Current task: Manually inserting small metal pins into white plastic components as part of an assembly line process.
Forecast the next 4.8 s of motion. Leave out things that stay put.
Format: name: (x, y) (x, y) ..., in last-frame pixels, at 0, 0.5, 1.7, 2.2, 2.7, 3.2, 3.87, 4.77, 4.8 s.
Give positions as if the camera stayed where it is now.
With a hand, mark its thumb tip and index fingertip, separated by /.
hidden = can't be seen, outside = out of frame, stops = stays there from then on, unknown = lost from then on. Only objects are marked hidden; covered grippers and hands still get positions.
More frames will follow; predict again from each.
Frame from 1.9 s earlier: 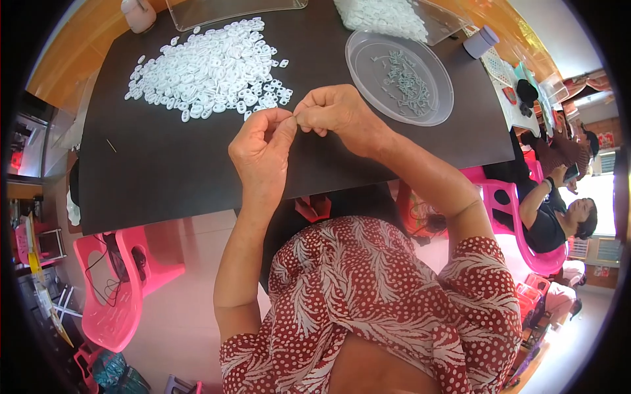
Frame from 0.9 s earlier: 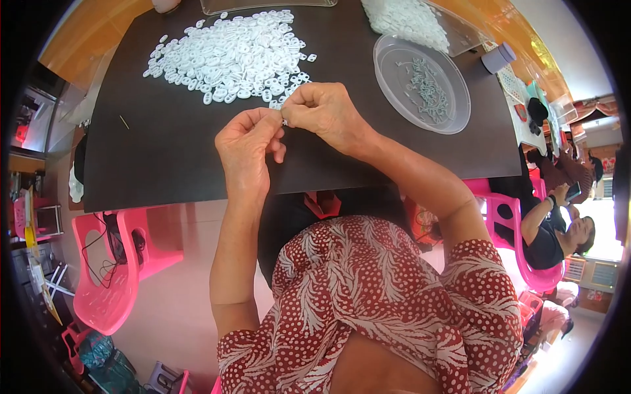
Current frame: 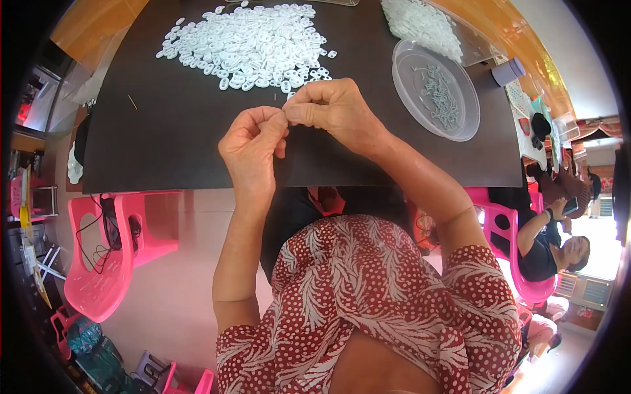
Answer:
small metal pin: hidden (288, 119) (287, 134) (286, 137) (285, 141) (282, 141) (278, 141) hidden hidden
left hand: (281, 114)/(281, 116) (285, 124)/(286, 118) (277, 136)/(275, 124) (279, 139)/(278, 127) (277, 143)/(280, 134) (275, 142)/(275, 133) (269, 145)/(270, 133) stops
right hand: (291, 112)/(291, 113) (295, 119)/(296, 122) (296, 135)/(296, 134) (295, 137)/(294, 138) (292, 139)/(292, 141) (290, 140)/(288, 144) (287, 144)/(284, 139) (281, 139)/(281, 141) (282, 139)/(282, 141)

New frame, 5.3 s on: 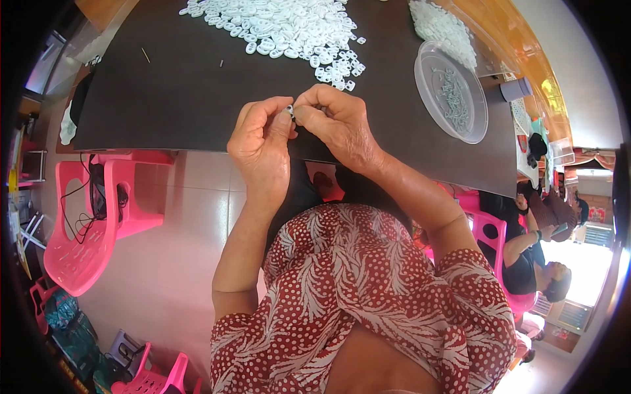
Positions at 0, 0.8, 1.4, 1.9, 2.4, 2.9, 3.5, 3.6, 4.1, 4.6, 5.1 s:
small metal pin: hidden (240, 111) (242, 108) (248, 104) (286, 89) (298, 97) hidden hidden hidden hidden hidden
square white plastic insert: (290, 111) (232, 117) (233, 112) (240, 110) (280, 97) (294, 103) (295, 103) (294, 103) (302, 112) (306, 114) (307, 117)
oval white plastic shell: hidden hidden hidden (270, 65) (295, 79) (303, 89) (296, 94) (294, 95) (300, 104) (305, 106) (307, 108)
left hand: (286, 113)/(290, 103) (229, 116)/(226, 104) (233, 113)/(231, 102) (239, 109)/(236, 97) (278, 95)/(276, 84) (291, 102)/(290, 92) (291, 101)/(290, 95) (290, 100)/(289, 94) (293, 103)/(292, 91) (295, 107)/(296, 93) (297, 116)/(293, 98)
right hand: (302, 112)/(302, 116) (258, 57)/(249, 52) (257, 45)/(254, 46) (263, 51)/(264, 47) (299, 73)/(296, 73) (312, 85)/(305, 81) (306, 94)/(303, 88) (304, 95)/(301, 92) (308, 117)/(305, 102) (311, 123)/(314, 102) (311, 125)/(317, 102)

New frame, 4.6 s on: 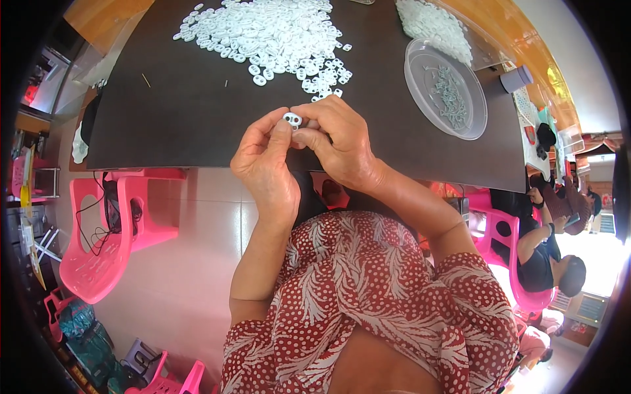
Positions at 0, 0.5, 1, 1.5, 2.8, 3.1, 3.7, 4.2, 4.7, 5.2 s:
square white plastic insert: (294, 127) (294, 130) (294, 133) (294, 139) (295, 149) (294, 146) hidden hidden hidden hidden
oval white plastic shell: (292, 119) (294, 121) (292, 124) (294, 132) (295, 143) (294, 142) (413, 25) hidden hidden hidden
square white plastic insert: (317, 99) (317, 99) (317, 99) (317, 99) (317, 99) (317, 99) (317, 99) (317, 99) (304, 118) (290, 138)
left hand: (283, 121)/(283, 108) (284, 129)/(280, 113) (283, 132)/(282, 119) (283, 138)/(282, 125) (283, 150)/(284, 138) (284, 149)/(285, 141) (223, 103)/(222, 94) (279, 102)/(282, 91) (306, 110)/(310, 107) (285, 132)/(283, 136)
right hand: (300, 135)/(300, 115) (300, 137)/(301, 115) (299, 139)/(299, 118) (299, 139)/(300, 119) (292, 150)/(299, 132) (294, 144)/(299, 132) (419, 27)/(421, 19) (461, 2)/(461, 2) (441, 2)/outside (242, 81)/(236, 80)

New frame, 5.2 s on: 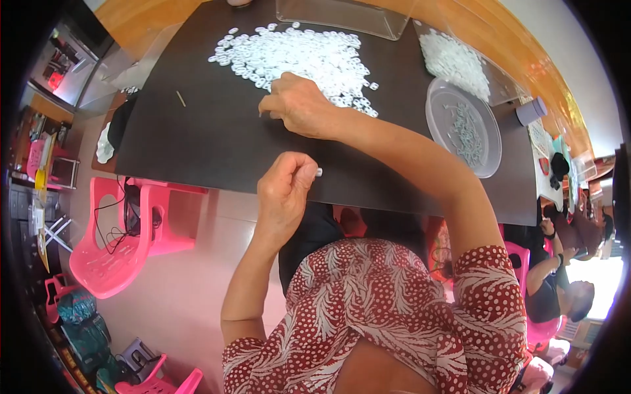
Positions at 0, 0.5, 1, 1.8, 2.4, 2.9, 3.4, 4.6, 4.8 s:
small metal pin: hidden hidden hidden (334, 158) (336, 163) (335, 166) (332, 168) (299, 158) (296, 158)
square white plastic insert: (318, 171) (290, 163) (313, 156) (326, 153) (328, 162) (327, 165) (326, 166) (293, 160) (289, 160)
left hand: (313, 165)/(311, 168) (281, 153)/(289, 162) (306, 145)/(309, 141) (325, 153)/(322, 145) (325, 161)/(326, 156) (325, 164)/(326, 161) (324, 164)/(325, 161) (290, 159)/(292, 154) (289, 159)/(290, 153)
right hand: (275, 112)/(270, 110) (271, 114)/(272, 113) (317, 144)/(317, 137) (334, 160)/(334, 156) (337, 163)/(339, 153) (336, 165)/(338, 157) (336, 166)/(335, 160) (292, 121)/(296, 116) (296, 125)/(300, 122)

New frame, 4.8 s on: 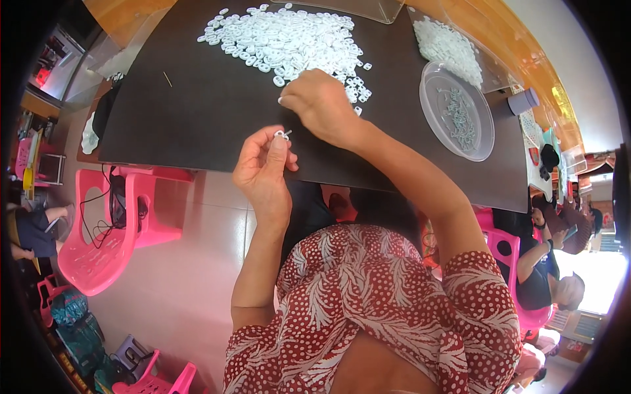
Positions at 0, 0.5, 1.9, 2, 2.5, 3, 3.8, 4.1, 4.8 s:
square white plastic insert: (281, 135) (296, 135) (299, 139) (300, 140) (304, 142) (308, 144) (311, 150) (308, 152) (306, 153)
oval white plastic shell: (281, 100) (305, 120) (299, 131) (300, 133) (305, 135) (305, 135) (309, 142) (306, 144) (306, 147)
left hand: (280, 136)/(281, 129) (294, 135)/(294, 125) (298, 139)/(294, 127) (300, 141)/(296, 125) (301, 140)/(297, 126) (298, 136)/(297, 128) (298, 148)/(299, 135) (293, 150)/(295, 138) (295, 155)/(295, 144)
right hand: (287, 102)/(291, 99) (313, 116)/(307, 116) (311, 130)/(307, 129) (311, 130)/(308, 129) (314, 139)/(310, 133) (313, 148)/(309, 129) (316, 155)/(316, 137) (313, 152)/(312, 133) (315, 150)/(313, 138)

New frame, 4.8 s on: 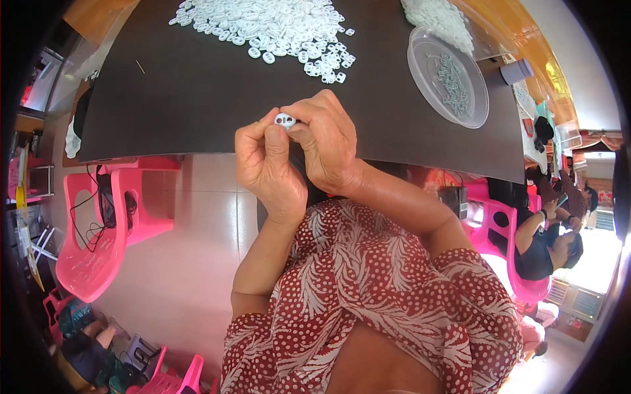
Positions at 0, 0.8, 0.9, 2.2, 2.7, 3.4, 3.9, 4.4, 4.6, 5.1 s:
square white plastic insert: (286, 127) (289, 138) (289, 138) (287, 149) (291, 147) (303, 130) hidden hidden hidden hidden
oval white plastic shell: (285, 120) (288, 131) (288, 131) (287, 142) (290, 143) (304, 127) hidden hidden hidden hidden
left hand: (273, 130)/(273, 118) (272, 139)/(276, 127) (272, 140)/(276, 128) (269, 151)/(277, 141) (273, 149)/(281, 143) (289, 135)/(291, 115) (299, 123)/(295, 107) (296, 125)/(294, 111) (294, 124)/(293, 111) (272, 105)/(275, 96)
right hand: (295, 122)/(292, 109) (292, 136)/(295, 120) (292, 136)/(296, 121) (287, 146)/(290, 130) (292, 145)/(292, 133) (311, 135)/(316, 124) (493, 3)/outside (434, 50)/(432, 46) (424, 54)/(425, 55) (427, 58)/(430, 59)

